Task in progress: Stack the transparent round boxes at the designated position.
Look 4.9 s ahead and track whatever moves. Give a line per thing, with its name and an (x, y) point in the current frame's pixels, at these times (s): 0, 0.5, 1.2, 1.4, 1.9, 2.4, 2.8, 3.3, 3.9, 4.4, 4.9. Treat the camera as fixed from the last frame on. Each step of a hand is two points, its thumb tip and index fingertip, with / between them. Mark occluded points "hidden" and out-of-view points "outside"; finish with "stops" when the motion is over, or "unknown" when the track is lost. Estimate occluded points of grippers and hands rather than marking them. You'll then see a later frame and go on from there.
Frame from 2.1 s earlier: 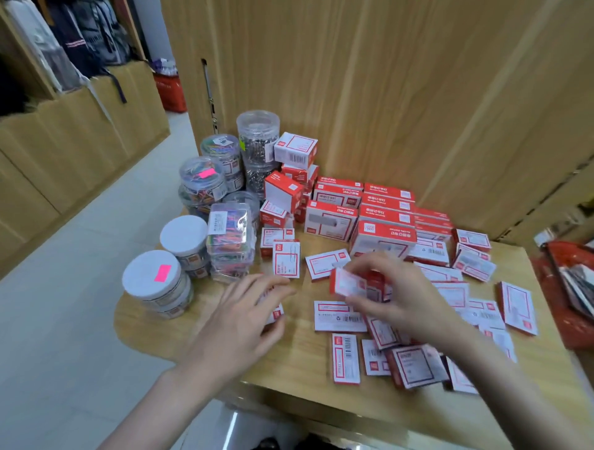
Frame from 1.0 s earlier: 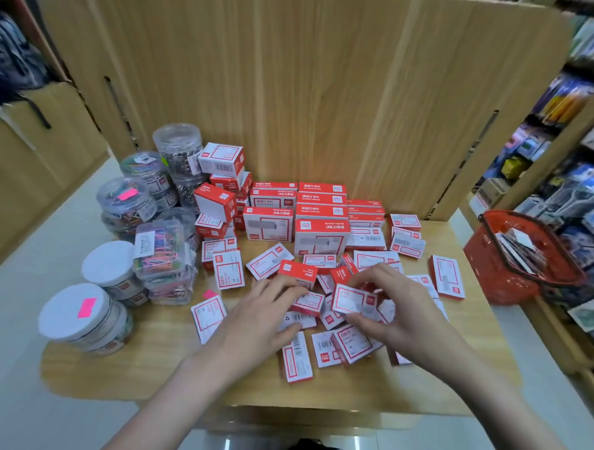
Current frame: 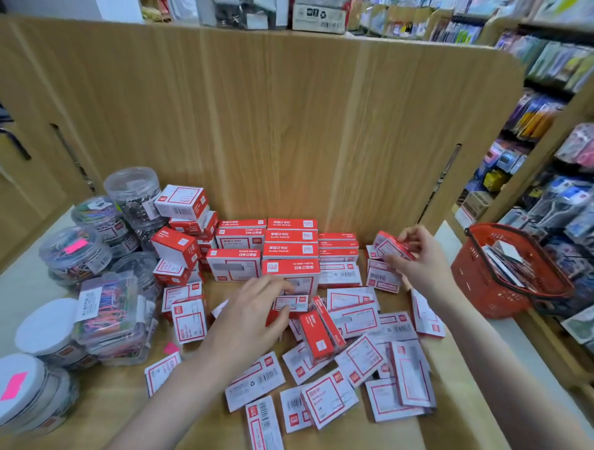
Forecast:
small red and white staple box: (392, 246) (374, 241) stops
small red and white staple box: (291, 303) (292, 304) (286, 310) (288, 300) (393, 248) (375, 249) stops
thick red and white box: (316, 336) (316, 336) (316, 336) (316, 336) (316, 336) (313, 342) (286, 331) (294, 339) stops
flat red and white staple box: (329, 323) (329, 323) (329, 323) (329, 323) (329, 323) (328, 325) (328, 323) (353, 331) (354, 318) (353, 314) (343, 277)
left hand: (291, 302)/(297, 289) (298, 317)/(291, 304) (286, 333)/(288, 305) (296, 313)/(293, 284) (303, 308)/(309, 284) (334, 357)/(325, 300) (307, 345)/(296, 300) (314, 344)/(310, 322) (323, 340)/(317, 309) stops
right hand: (382, 254)/(398, 244) (322, 306)/(323, 295) (307, 309)/(308, 302) (300, 302)/(304, 286) (404, 251)/(406, 244) (322, 344)/(330, 322) (338, 322)/(334, 304) (356, 320)/(348, 305) (355, 313)/(346, 283) (353, 312)/(355, 284) (345, 273)/(349, 249)

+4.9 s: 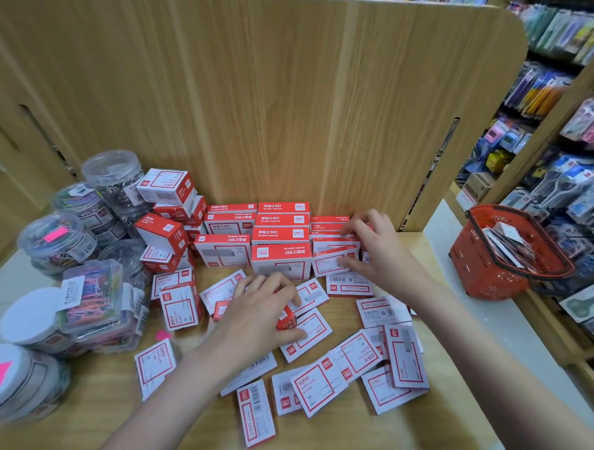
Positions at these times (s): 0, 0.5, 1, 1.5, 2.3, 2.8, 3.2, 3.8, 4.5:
thick red and white box: (285, 318) (287, 320) (276, 314) (265, 306) stops
thick red and white box: (357, 353) (357, 353) (357, 353) (357, 353) (375, 277) (411, 271) (357, 251) (168, 274) (155, 285)
thick red and white box: (318, 384) (318, 384) (318, 384) (310, 368) (295, 346) (293, 351) stops
flat red and white staple box: (406, 355) (406, 355) (405, 337) (347, 282) stops
left hand: (316, 324)/(308, 292) (321, 337)/(310, 296) (337, 357)/(323, 328) (327, 386)/(319, 346) (314, 364)/(311, 320) (337, 315)/(342, 288) (291, 290)/(300, 281) (167, 353)/(180, 329) (181, 393)/(179, 347)
right hand: (338, 256)/(342, 232) (383, 319)/(382, 283) (387, 350)/(387, 305) (351, 293)/(338, 261) (367, 295)/(374, 266) (404, 287)/(414, 260) (352, 266)/(363, 238) (169, 282)/(172, 255) (163, 291)/(173, 264)

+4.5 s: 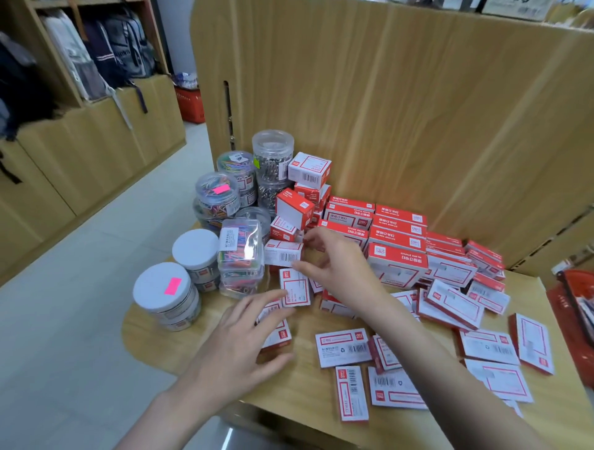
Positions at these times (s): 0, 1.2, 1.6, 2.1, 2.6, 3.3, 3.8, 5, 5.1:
thick red and white box: (275, 327) (259, 339) (272, 333) (275, 316) (274, 319) (272, 317) hidden (274, 320) (274, 320)
thick red and white box: (336, 305) (336, 305) (336, 305) (340, 301) (284, 289) (276, 284) stops
thick red and white box: (380, 301) (380, 301) (380, 301) (380, 301) (380, 301) (380, 301) (380, 301) (349, 316) (346, 317)
thick red and white box: (385, 353) (385, 353) (385, 353) (385, 353) (385, 353) (385, 353) (385, 353) (394, 350) (397, 339)
flat red and white staple box: (326, 275) (326, 275) (326, 275) (326, 275) (325, 275) (323, 275) (426, 254) (455, 293) (455, 293)
thick red and white box: (294, 287) (278, 289) (278, 290) (278, 290) hidden hidden hidden hidden hidden
left hand: (294, 352)/(293, 311) (270, 377)/(270, 300) (276, 353)/(270, 314) (268, 338)/(272, 306) (271, 323)/(272, 306) (259, 332)/(267, 303) (318, 304)/(332, 290) (350, 339)/(357, 311) (348, 340)/(358, 308)
right hand: (291, 259)/(301, 239) (271, 299)/(296, 283) (327, 268)/(328, 260) (325, 304)/(325, 281) (282, 291)/(288, 271) (322, 275)/(315, 253) (401, 265)/(428, 247) (390, 361)/(379, 320) (391, 354)/(385, 316)

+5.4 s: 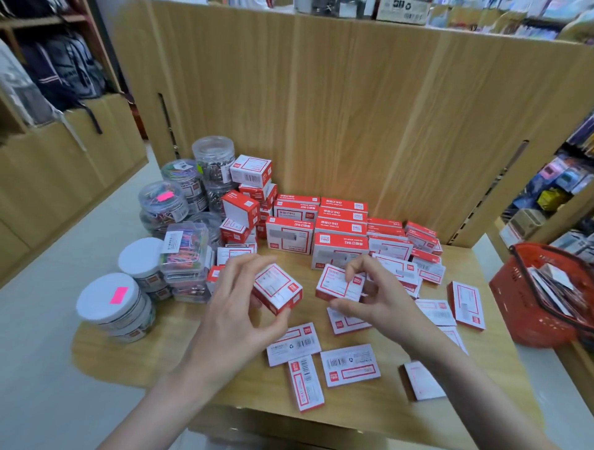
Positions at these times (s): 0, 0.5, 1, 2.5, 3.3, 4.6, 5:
thick red and white box: (216, 277) hidden hidden hidden (229, 298) stops
thick red and white box: (277, 288) (232, 290) (241, 283) hidden (233, 275) stops
thick red and white box: (341, 284) (291, 258) (305, 263) (232, 267) (232, 247) stops
flat red and white staple box: (293, 344) (293, 344) (293, 344) (293, 344) (293, 344) (306, 310) (302, 298)
flat red and white staple box: (350, 365) (350, 365) (350, 365) (350, 365) (350, 365) (352, 317) (348, 292)
left hand: (291, 311)/(283, 261) (241, 305)/(233, 264) (248, 299)/(243, 259) (239, 307)/(221, 263) (218, 311)/(212, 281) (308, 322)/(317, 294) (298, 309)/(308, 277)
right hand: (325, 305)/(347, 283) (284, 274)/(289, 246) (296, 276)/(309, 255) (225, 286)/(223, 256) (249, 244)/(250, 227) (357, 338)/(348, 308) (355, 305)/(346, 283)

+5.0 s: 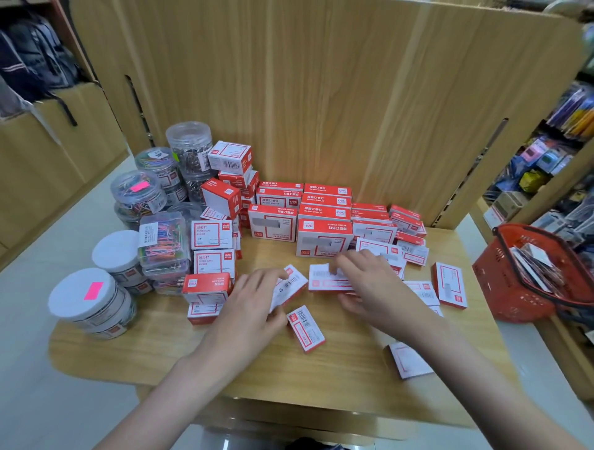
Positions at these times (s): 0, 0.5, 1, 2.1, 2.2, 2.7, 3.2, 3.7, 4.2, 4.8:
flat red and white staple box: (286, 286) (287, 279) (325, 276) (376, 245) stops
flat red and white staple box: (332, 277) (354, 250) (373, 197) stops
small red and white staple box: (305, 328) (305, 328) (305, 328) (305, 328) (305, 328) (305, 328) (304, 325) (305, 318) (361, 282) (440, 220)
flat red and white staple box: (421, 292) (421, 292) (421, 292) (413, 296) (415, 297) (419, 319) (379, 300) (370, 303) stops
flat red and white staple box: (410, 359) (410, 359) (410, 359) (410, 359) (416, 360) (392, 346) (369, 338) (370, 340) (391, 292) (386, 294)
left hand: (282, 297)/(292, 264) (286, 295)/(288, 261) (319, 295)/(329, 265) (413, 334)/(402, 313) (422, 369)/(406, 332) (384, 350)/(377, 331) (327, 351)/(321, 297) (318, 344)/(320, 296) (372, 303)/(370, 261) (390, 279)/(389, 259)
right hand: (340, 290)/(330, 269) (342, 270)/(363, 243) (364, 209)/(375, 192) (409, 308)/(410, 293) (413, 312)/(415, 293) (411, 337)/(420, 312) (391, 314)/(384, 294) (369, 356)/(373, 325) (394, 277)/(400, 273) (446, 225)/(450, 217)

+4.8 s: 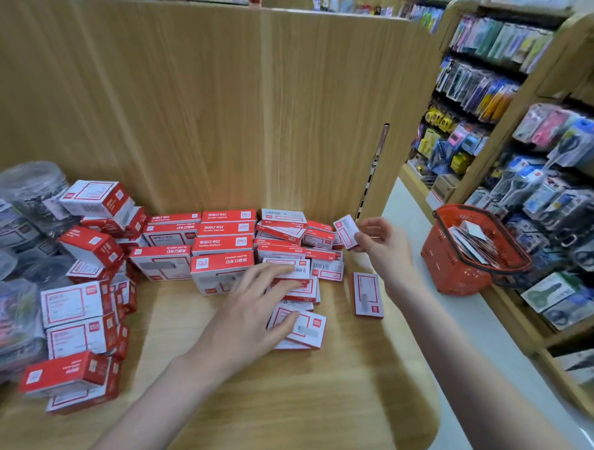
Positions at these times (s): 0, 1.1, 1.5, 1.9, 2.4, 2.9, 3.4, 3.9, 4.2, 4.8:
small red and white staple box: (347, 232) (341, 245) (341, 245) (341, 245) (341, 245) (341, 245) (341, 245) hidden hidden hidden
flat red and white staple box: (368, 294) (355, 265) (290, 257) (285, 266) (267, 264) stops
left hand: (296, 310)/(297, 285) (249, 302)/(259, 289) (215, 319)/(226, 299) (225, 314)/(237, 285) (168, 303)/(182, 267) outside outside (1, 265)/(8, 228) (24, 263)/(32, 225) (10, 262)/(25, 232)
right hand: (358, 234)/(358, 227) (327, 274)/(341, 247) (279, 245)/(289, 231) (280, 275)/(288, 247) (232, 259)/(236, 253) (23, 276)/(36, 264) outside outside outside outside

